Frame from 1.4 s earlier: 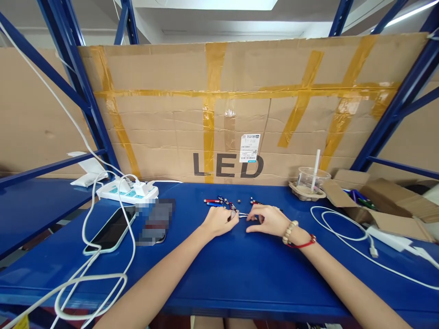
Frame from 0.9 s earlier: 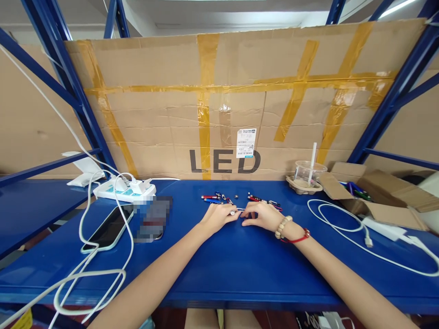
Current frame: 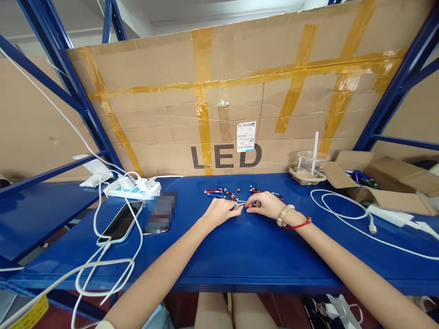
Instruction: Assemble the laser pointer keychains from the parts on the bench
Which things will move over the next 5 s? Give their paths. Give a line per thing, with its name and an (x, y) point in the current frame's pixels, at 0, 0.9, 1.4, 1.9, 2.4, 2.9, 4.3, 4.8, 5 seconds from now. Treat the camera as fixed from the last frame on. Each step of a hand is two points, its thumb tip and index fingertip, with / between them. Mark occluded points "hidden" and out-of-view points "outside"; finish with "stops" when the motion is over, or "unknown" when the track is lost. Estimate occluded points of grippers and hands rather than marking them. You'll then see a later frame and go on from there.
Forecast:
left hand: (241, 207)/(232, 213) (242, 210)/(233, 216) (242, 207)/(234, 213) (241, 207)/(233, 213) (241, 207)/(233, 214) (241, 208)/(233, 214) (232, 199)/(227, 207) (239, 209)/(228, 218) (237, 207)/(228, 218)
right hand: (247, 210)/(246, 208) (241, 202)/(238, 202) (250, 201)/(251, 203) (252, 206)/(250, 205) (253, 207)/(249, 203) (250, 206)/(251, 205) (243, 200)/(239, 194) (277, 172)/(272, 168) (265, 179)/(259, 179)

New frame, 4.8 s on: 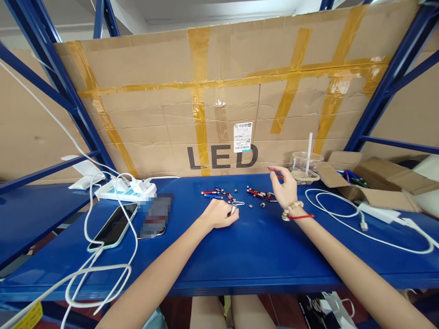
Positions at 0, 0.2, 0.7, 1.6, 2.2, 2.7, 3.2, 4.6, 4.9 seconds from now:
left hand: (237, 209)/(226, 219) (235, 208)/(226, 219) (228, 200)/(223, 209) (231, 201)/(225, 211) (232, 202)/(225, 212) (231, 202)/(225, 212) (232, 201)/(227, 210) (237, 200)/(238, 200) (235, 199)/(236, 199)
right hand: (274, 172)/(269, 168) (263, 180)/(257, 179) (256, 202)/(257, 203) (264, 184)/(264, 179) (263, 188)/(263, 181) (266, 180)/(267, 177) (255, 190)/(256, 183) (244, 193)/(240, 188) (243, 194)/(240, 188)

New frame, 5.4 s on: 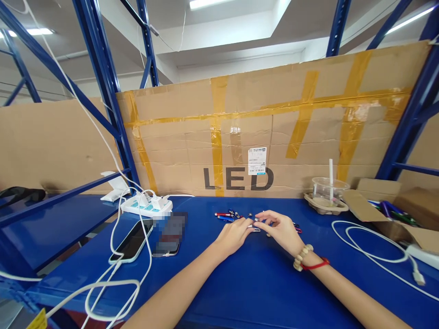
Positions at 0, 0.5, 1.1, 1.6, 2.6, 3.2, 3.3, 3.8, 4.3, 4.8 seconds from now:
right hand: (255, 221)/(255, 217) (253, 224)/(251, 221) (254, 222)/(253, 219) (254, 224)/(255, 223) (256, 231)/(260, 235) (255, 231)/(260, 236) (255, 230)/(260, 235) (254, 228)/(261, 234) (255, 225)/(254, 224) (255, 228)/(253, 223)

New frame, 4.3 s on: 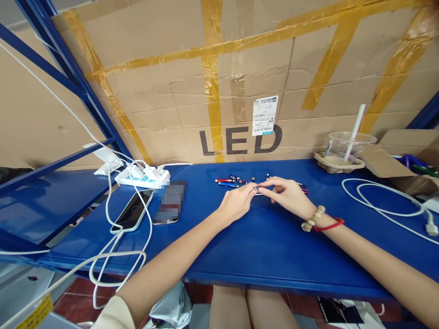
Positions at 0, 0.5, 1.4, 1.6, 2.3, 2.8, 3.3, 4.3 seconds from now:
left hand: (256, 191)/(259, 189) (256, 192)/(258, 190) (256, 196)/(258, 195) (257, 197)/(260, 194) (253, 194)/(256, 196) (257, 198)/(259, 198) (258, 198)/(260, 196) (253, 192)/(258, 190)
right hand: (260, 190)/(258, 188) (260, 192)/(257, 188) (260, 197)/(258, 194) (260, 198)/(259, 194) (259, 196)/(261, 197) (261, 197)/(264, 199) (260, 195)/(265, 199) (258, 190)/(262, 197)

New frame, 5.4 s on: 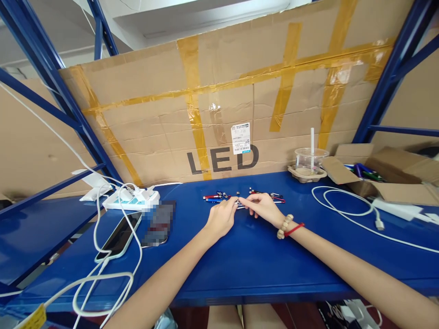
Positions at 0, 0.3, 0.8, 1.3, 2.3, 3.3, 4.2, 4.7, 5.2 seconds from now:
right hand: (240, 199)/(244, 208) (244, 195)/(241, 197) (243, 204)/(237, 199) (241, 209)/(237, 201) (251, 217)/(238, 208) (247, 228)/(233, 222) (246, 228)/(234, 228) (246, 227)/(235, 227) (249, 226)/(234, 226)

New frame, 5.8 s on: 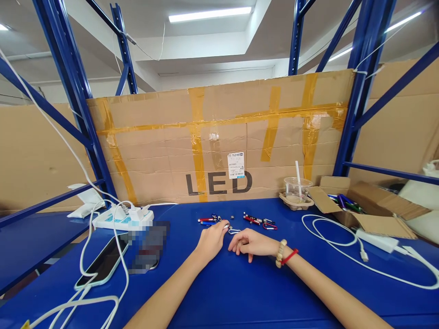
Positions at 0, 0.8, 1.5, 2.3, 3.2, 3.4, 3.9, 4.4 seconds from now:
left hand: (226, 227)/(230, 223) (226, 229)/(230, 225) (226, 227)/(227, 226) (226, 226)/(228, 227) (227, 225)/(228, 226) (227, 225)/(228, 226) (229, 227)/(229, 229) (232, 230)/(232, 234)
right hand: (242, 251)/(229, 251) (240, 250)/(228, 251) (241, 251)/(228, 252) (238, 251)/(227, 252) (242, 250)/(228, 251) (241, 250)/(228, 251) (239, 222)/(235, 217) (234, 229)/(232, 229)

